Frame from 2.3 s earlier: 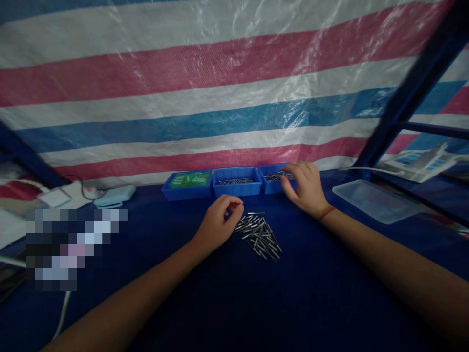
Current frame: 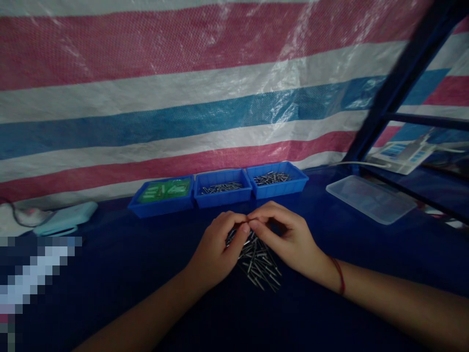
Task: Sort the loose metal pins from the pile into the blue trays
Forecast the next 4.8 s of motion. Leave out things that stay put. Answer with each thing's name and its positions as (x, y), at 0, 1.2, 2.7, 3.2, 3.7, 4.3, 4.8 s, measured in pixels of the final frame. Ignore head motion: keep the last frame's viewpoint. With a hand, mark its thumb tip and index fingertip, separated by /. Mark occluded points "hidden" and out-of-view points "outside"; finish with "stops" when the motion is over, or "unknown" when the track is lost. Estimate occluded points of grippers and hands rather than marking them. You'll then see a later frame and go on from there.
left hand: (247, 226)/(253, 228) (238, 222)/(245, 212) (242, 224)/(244, 234) (243, 224)/(244, 225) stops
right hand: (253, 224)/(248, 223) (271, 180)/(269, 178) (259, 224)/(252, 220) (254, 228)/(242, 223) (251, 229)/(244, 229) stops

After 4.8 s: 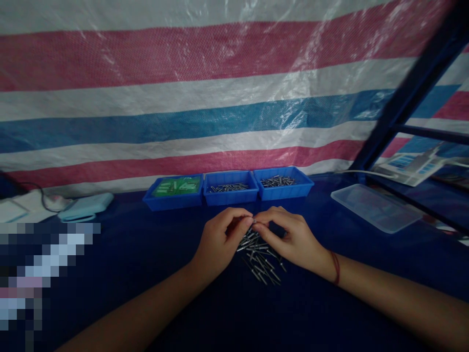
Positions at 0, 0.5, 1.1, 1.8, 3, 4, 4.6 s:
left hand: (248, 220)/(251, 219) (247, 218)/(252, 215) (249, 220)/(253, 218) (265, 251)/(274, 239) (249, 225)/(253, 226) (259, 232)/(262, 237) (260, 234)/(261, 237)
right hand: (258, 227)/(252, 226) (260, 221)/(257, 218) (262, 217)/(261, 213) (285, 191)/(279, 184) (264, 229)/(257, 223) (262, 225)/(260, 226) (262, 226)/(258, 231)

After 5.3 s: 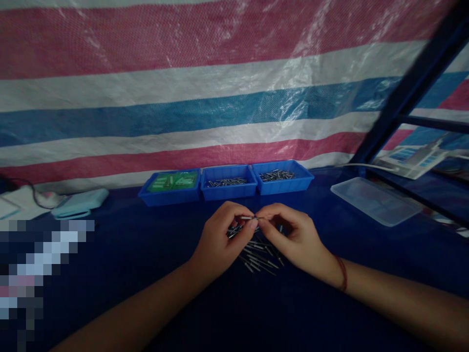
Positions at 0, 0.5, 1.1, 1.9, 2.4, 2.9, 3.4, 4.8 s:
metal pin: hidden hidden hidden (242, 219) (253, 220) (255, 223) (256, 227) hidden
left hand: (252, 222)/(253, 221) (255, 225)/(252, 224) (235, 221)/(242, 214) (239, 221)/(242, 224) (251, 223)/(256, 226) (255, 230)/(262, 233) (261, 236)/(265, 234) (236, 230)/(238, 226)
right hand: (259, 223)/(256, 222) (255, 229)/(248, 231) (290, 173)/(290, 165) (267, 215)/(258, 213) (256, 225)/(253, 221) (260, 227)/(256, 231) (263, 229)/(259, 232) (284, 196)/(279, 190)

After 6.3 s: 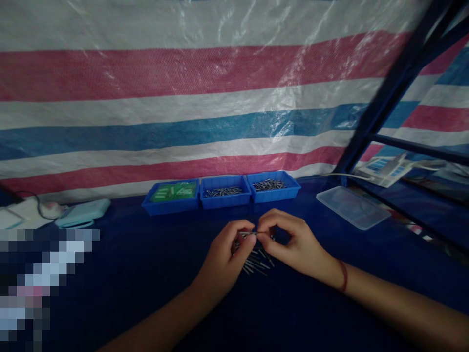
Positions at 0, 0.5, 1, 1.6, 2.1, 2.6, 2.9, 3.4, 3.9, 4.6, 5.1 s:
metal pin: (254, 233) (254, 233) (255, 234) (248, 236) (277, 181) hidden hidden hidden hidden hidden hidden
left hand: (253, 237)/(254, 231) (250, 238)/(256, 238) (252, 241)/(255, 239) (249, 239)/(248, 238) (233, 219)/(235, 217) (227, 228)/(240, 226) (228, 231)/(231, 233) (249, 232)/(252, 238) (253, 239)/(256, 243) (248, 236)/(250, 236) (248, 235)/(248, 230)
right hand: (261, 234)/(262, 238) (260, 239)/(258, 239) (261, 240)/(258, 239) (257, 242)/(252, 242) (279, 185)/(278, 185) (270, 211)/(264, 203) (266, 219)/(260, 212) (259, 231)/(254, 228) (258, 235)/(254, 236) (259, 235)/(254, 235) (257, 234)/(252, 239)

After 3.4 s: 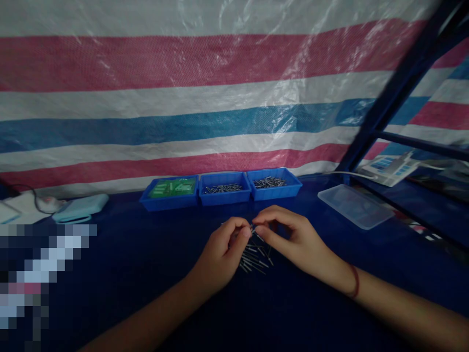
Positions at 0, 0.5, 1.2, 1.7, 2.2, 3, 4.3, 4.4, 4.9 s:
metal pin: hidden (229, 216) (229, 216) (229, 216) (229, 216) (249, 227) (245, 229) (244, 228) (241, 231)
left hand: (248, 230)/(251, 236) (252, 237)/(255, 242) (247, 233)/(249, 234) (247, 233)/(247, 228) (226, 220)/(229, 214) (244, 229)/(248, 234) (248, 234)/(249, 234) (247, 233)/(247, 233) (245, 232)/(244, 232)
right hand: (258, 229)/(253, 226) (257, 233)/(253, 234) (259, 233)/(254, 233) (256, 232)/(251, 237) (286, 186)/(284, 178) (258, 226)/(253, 222) (257, 228)/(253, 227) (257, 228)/(253, 227) (252, 235)/(246, 238)

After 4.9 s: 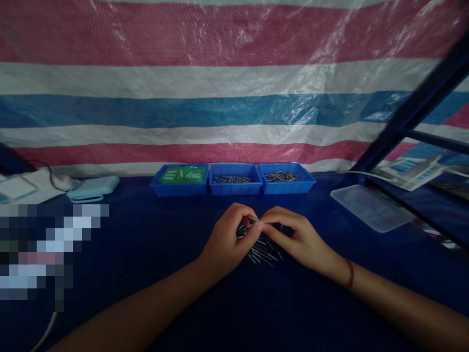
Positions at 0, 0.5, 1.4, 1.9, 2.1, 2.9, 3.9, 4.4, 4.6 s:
metal pin: (256, 222) (289, 175) hidden hidden hidden hidden hidden hidden hidden
metal pin: hidden hidden hidden hidden (244, 220) (262, 222) (256, 223) hidden hidden
left hand: (257, 223)/(256, 223) (253, 215)/(255, 213) (246, 227)/(246, 230) (238, 226)/(242, 229) (237, 223)/(240, 224) (261, 229)/(263, 236) (256, 224)/(254, 225) (246, 212)/(249, 207) (232, 209)/(241, 203)
right hand: (264, 227)/(257, 229) (294, 176)/(292, 176) (270, 221)/(265, 222) (268, 226)/(261, 228) (268, 227)/(261, 228) (268, 224)/(263, 226) (265, 230)/(259, 231) (293, 178)/(292, 171) (292, 188)/(289, 180)

